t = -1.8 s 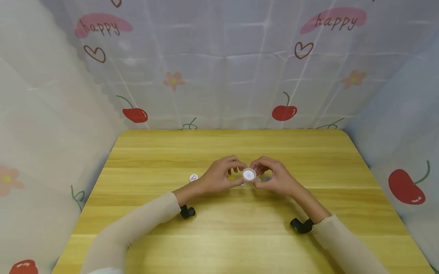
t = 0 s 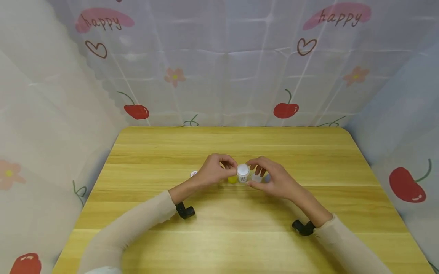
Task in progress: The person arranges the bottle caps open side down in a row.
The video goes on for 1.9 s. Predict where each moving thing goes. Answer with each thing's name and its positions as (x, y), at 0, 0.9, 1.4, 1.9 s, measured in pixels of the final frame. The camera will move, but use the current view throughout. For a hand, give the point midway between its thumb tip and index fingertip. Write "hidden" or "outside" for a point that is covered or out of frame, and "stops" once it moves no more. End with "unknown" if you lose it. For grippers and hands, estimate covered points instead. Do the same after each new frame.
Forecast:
plain white bottle cap: (243, 170) (247, 164) (249, 167) (271, 176)
left hand: (238, 171) (244, 167) (247, 171) (269, 178)
right hand: (249, 176) (251, 165) (253, 170) (274, 179)

